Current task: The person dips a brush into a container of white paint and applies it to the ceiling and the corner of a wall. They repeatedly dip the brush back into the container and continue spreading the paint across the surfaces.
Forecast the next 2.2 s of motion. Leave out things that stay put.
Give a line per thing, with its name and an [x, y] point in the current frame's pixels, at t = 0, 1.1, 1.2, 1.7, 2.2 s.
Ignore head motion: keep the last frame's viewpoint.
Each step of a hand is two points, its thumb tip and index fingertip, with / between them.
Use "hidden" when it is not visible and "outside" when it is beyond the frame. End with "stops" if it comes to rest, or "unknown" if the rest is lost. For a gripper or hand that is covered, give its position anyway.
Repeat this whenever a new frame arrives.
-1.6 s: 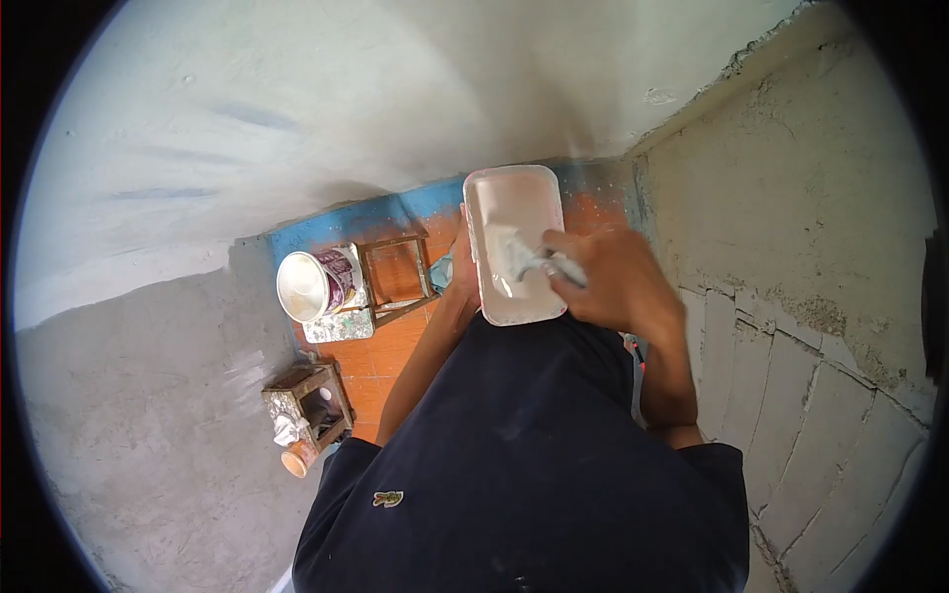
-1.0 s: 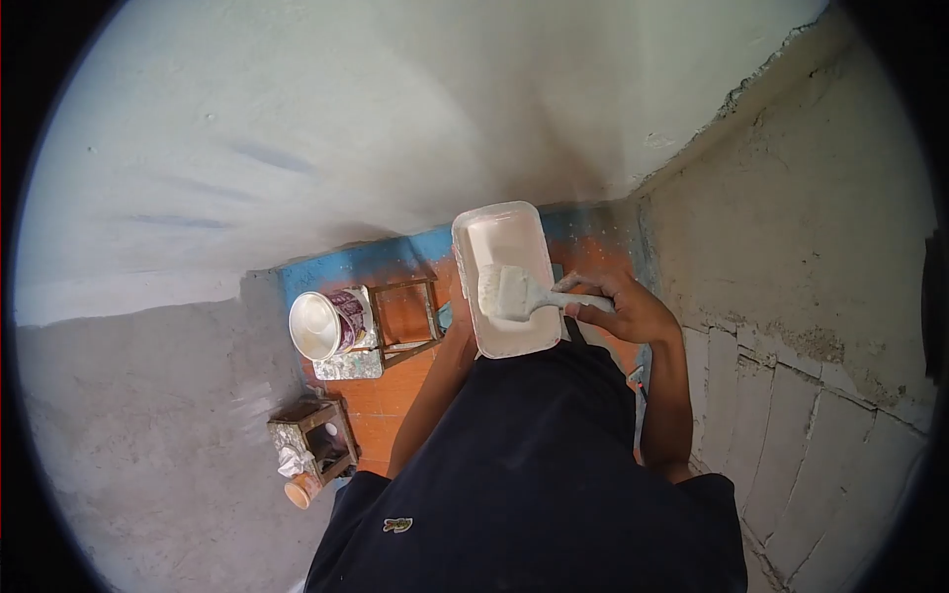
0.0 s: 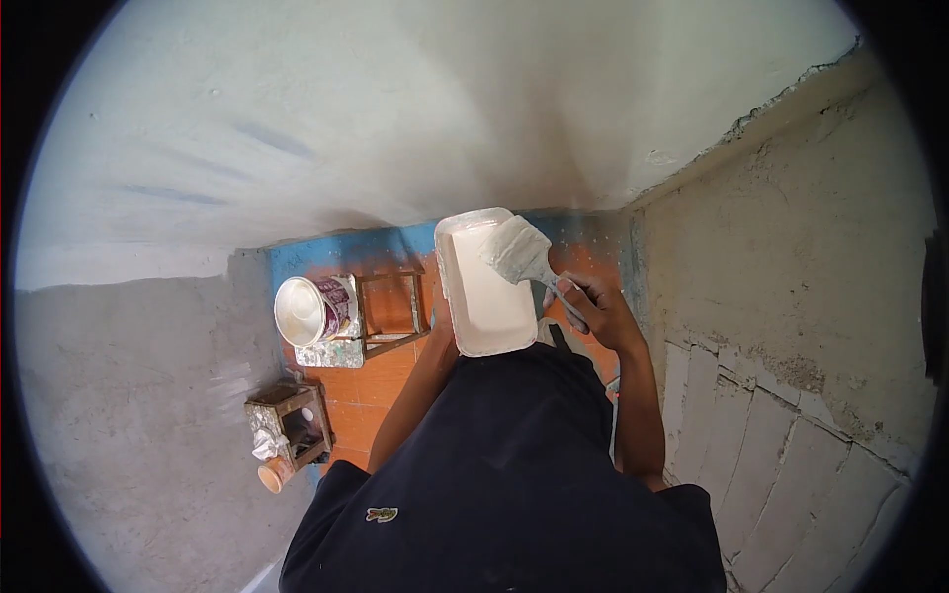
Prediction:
rectangular plastic paint container: [485, 283] [467, 228] [471, 228] [574, 209] [648, 221]
paintbrush with blue handle: [540, 268] [574, 204] [592, 202] [741, 162] [812, 105]
left hand: [451, 255]/[493, 245] [430, 199]/[478, 198] [439, 199]/[488, 199] [554, 191]/[597, 188] [627, 205]/[663, 205]
right hand: [560, 282]/[552, 307] [579, 220]/[558, 234] [597, 219]/[575, 228] [743, 183]/[742, 176] [807, 123]/[820, 107]

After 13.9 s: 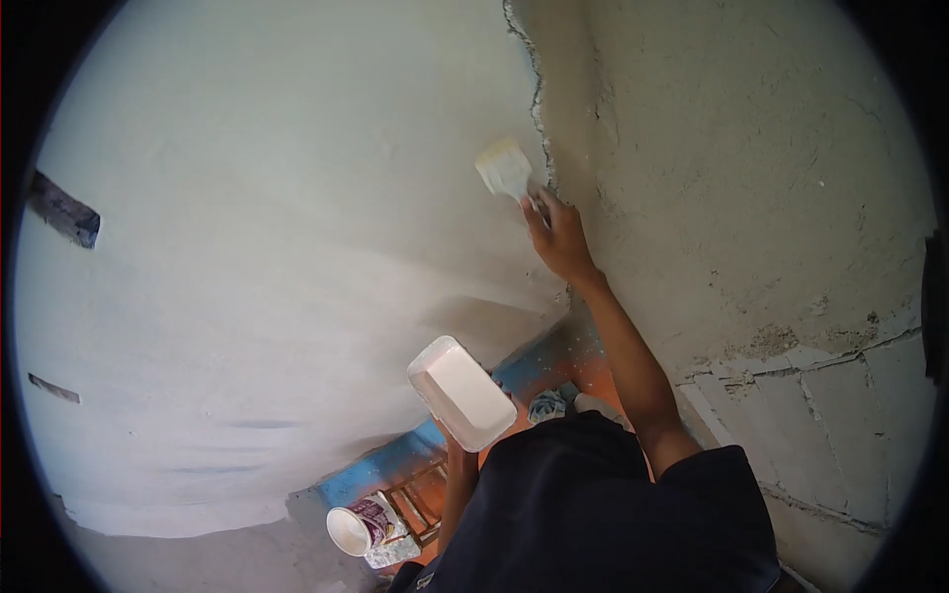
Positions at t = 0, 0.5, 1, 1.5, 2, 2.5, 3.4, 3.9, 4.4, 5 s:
rectangular plastic paint container: [461, 393] [482, 385] [502, 379] [490, 381] [496, 375] [492, 371] hidden hidden hidden hidden
paintbrush with blue handle: [517, 185] [545, 289] [539, 218] [552, 213] [561, 278] [533, 208] [540, 227] [512, 200] [523, 307] [463, 279]
left hand: [436, 393]/[472, 365] [463, 384]/[493, 354] [480, 381]/[509, 352] [473, 381]/[497, 355] [471, 377]/[502, 348] [466, 375]/[497, 344] unknown
right hand: [523, 206]/[530, 216] [544, 284]/[550, 293] [548, 232]/[548, 237] [555, 222]/[559, 234] [560, 277]/[567, 281] [540, 223]/[541, 225] [545, 237]/[549, 245] [519, 206]/[527, 230] [520, 302]/[531, 311] [464, 295]/[472, 299]

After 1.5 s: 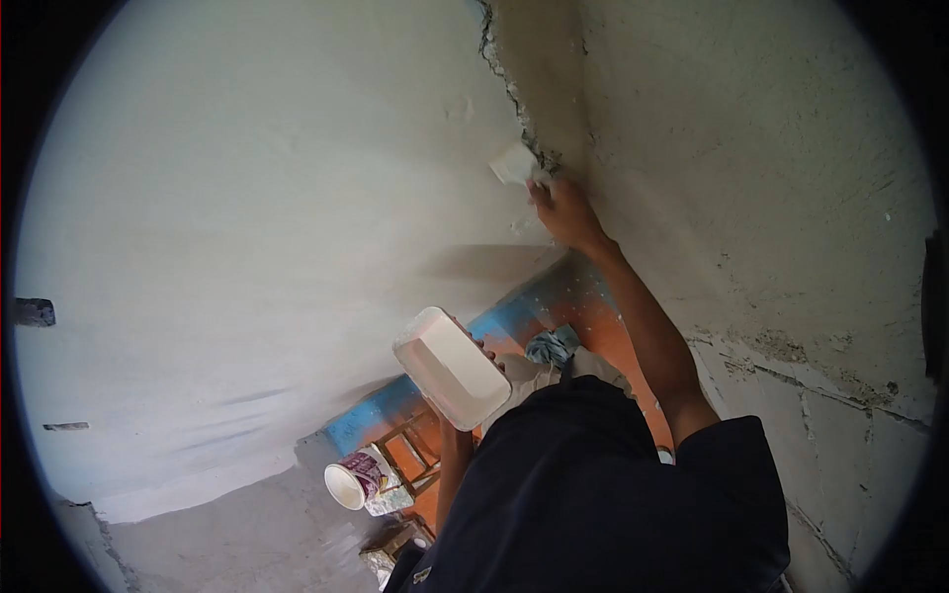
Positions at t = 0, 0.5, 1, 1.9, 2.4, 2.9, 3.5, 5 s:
paintbrush with blue handle: [526, 173] [549, 234] [504, 166] [517, 184] [461, 171] [503, 267] [426, 249] [525, 189]
right hand: [528, 185]/[535, 197] [547, 233]/[556, 236] [510, 186]/[516, 184] [521, 198]/[528, 204] [468, 181]/[484, 206] [500, 262]/[513, 271] [427, 269]/[439, 269] [534, 196]/[541, 219]

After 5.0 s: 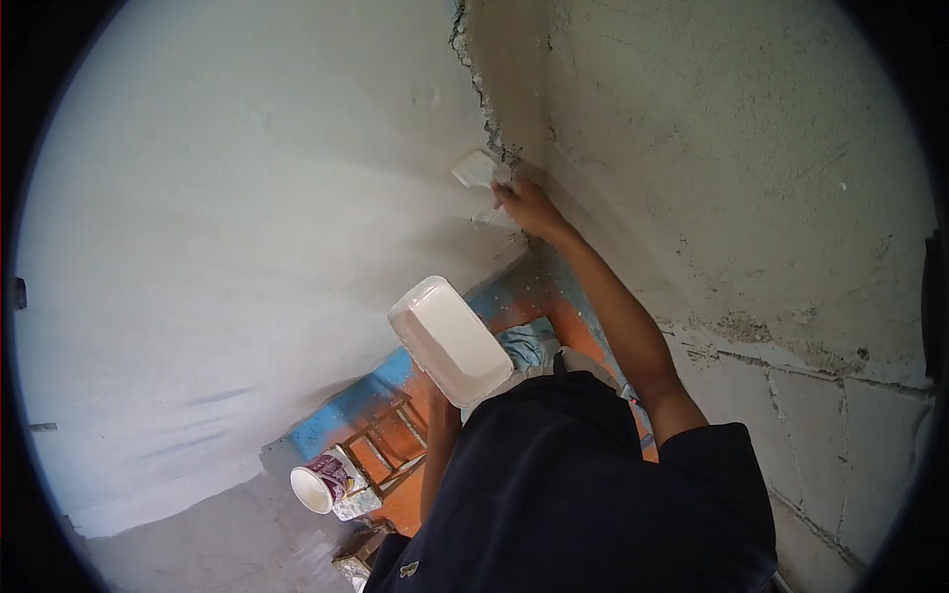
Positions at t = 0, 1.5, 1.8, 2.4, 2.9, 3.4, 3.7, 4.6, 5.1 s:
rectangular plastic paint container: hidden hidden hidden [433, 377] [434, 376] [388, 401] [389, 410] [358, 426] [352, 418]
paintbrush with blue handle: [486, 178] [468, 201] [488, 234] [458, 197] [438, 151] [459, 290] [427, 396] [320, 468] [314, 451]
right hand: [495, 185]/[502, 208] [471, 215]/[475, 223] [485, 232]/[492, 244] [461, 212]/[469, 213] [439, 170]/[455, 197] [460, 299]/[467, 315] [428, 415]/[436, 427] [331, 488]/[325, 476] [316, 451]/[322, 450]

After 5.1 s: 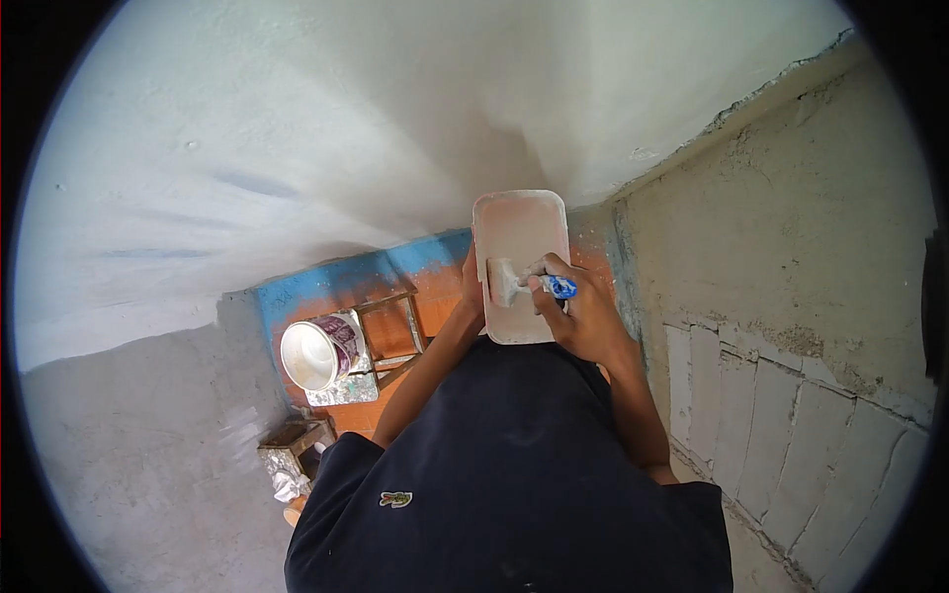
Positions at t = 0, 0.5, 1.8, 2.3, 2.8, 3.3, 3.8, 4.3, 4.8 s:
paintbrush with blue handle: [528, 283] [538, 287] [534, 297] [544, 270] [539, 266] [531, 271] [538, 261] [529, 285] [537, 270]
left hand: [474, 239]/[520, 228] [469, 238]/[517, 228] [456, 244]/[504, 232] [453, 239]/[499, 225] [457, 233]/[503, 221] [460, 230]/[506, 216] [453, 232]/[503, 217] stops
right hand: [541, 284]/[541, 285] [552, 281]/[546, 284] [553, 295]/[549, 293] [558, 271]/[553, 271] [542, 267]/[548, 266] [540, 263]/[539, 258] [542, 270]/[546, 260] [538, 284]/[537, 280] [552, 266]/[549, 265]

